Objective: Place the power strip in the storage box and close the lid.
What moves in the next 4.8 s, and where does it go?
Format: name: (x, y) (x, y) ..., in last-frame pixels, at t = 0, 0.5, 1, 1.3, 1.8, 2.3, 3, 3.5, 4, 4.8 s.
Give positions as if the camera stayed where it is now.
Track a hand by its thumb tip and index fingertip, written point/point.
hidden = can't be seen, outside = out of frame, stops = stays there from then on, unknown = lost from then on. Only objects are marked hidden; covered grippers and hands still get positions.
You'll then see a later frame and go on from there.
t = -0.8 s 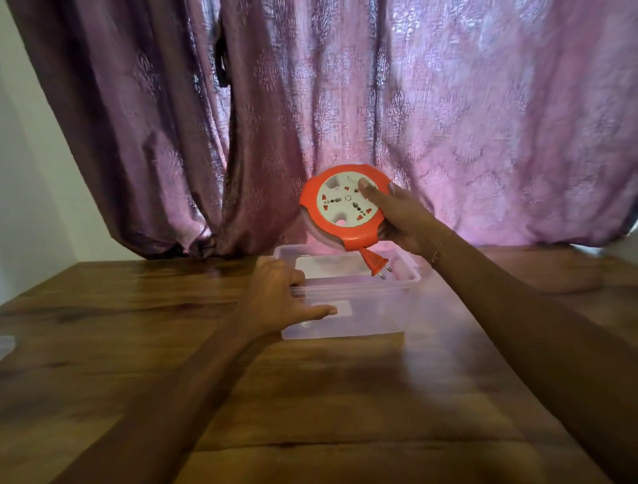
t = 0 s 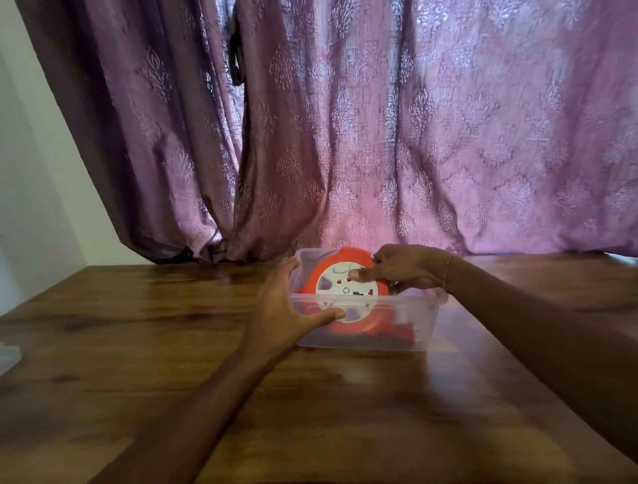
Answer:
clear plastic lid: (8, 357) (8, 357) (8, 357) (8, 357) outside (17, 305) (248, 226) (355, 251) (360, 271) (359, 274)
left hand: (343, 313)/(300, 255) (311, 300)/(274, 250) outside outside outside outside (162, 192)/(184, 208) (294, 236)/(300, 238) (296, 256)/(297, 261) (297, 258)/(273, 263)
right hand: (348, 276)/(360, 285) (315, 242)/(348, 239) (40, 328)/(73, 302) outside outside (131, 203)/(127, 229) (310, 212)/(304, 210) (418, 229)/(417, 229) (420, 252)/(416, 241) (412, 257)/(414, 273)

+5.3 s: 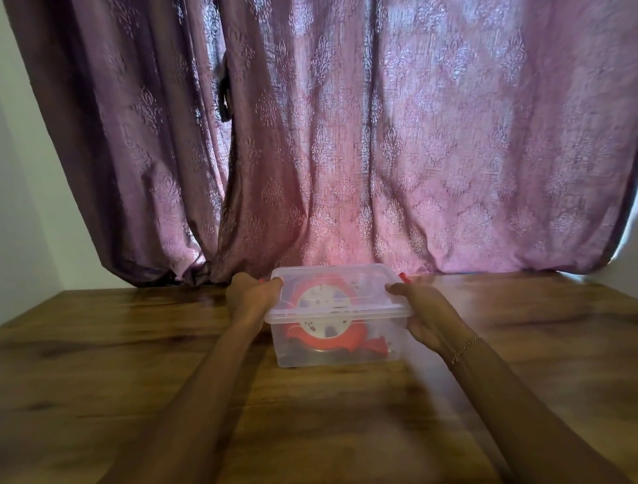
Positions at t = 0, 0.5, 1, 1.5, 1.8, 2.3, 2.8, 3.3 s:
round orange and white power strip: (325, 313) (325, 313) (325, 313) (290, 309) (181, 330) outside outside outside
clear plastic storage box: (339, 327) (339, 327) (337, 324) (303, 319) (198, 337) outside outside outside
clear plastic lid: (338, 292) (336, 291) (336, 291) (299, 287) (184, 306) outside outside outside
left hand: (282, 281)/(266, 289) (291, 296)/(284, 289) (282, 297)/(269, 277) (267, 292)/(251, 278) (175, 351)/(146, 319) outside outside outside
right hand: (384, 291)/(387, 282) (391, 287)/(383, 283) (392, 287)/(382, 286) (348, 279)/(358, 265) (250, 285)/(265, 285) (7, 317)/outside outside outside

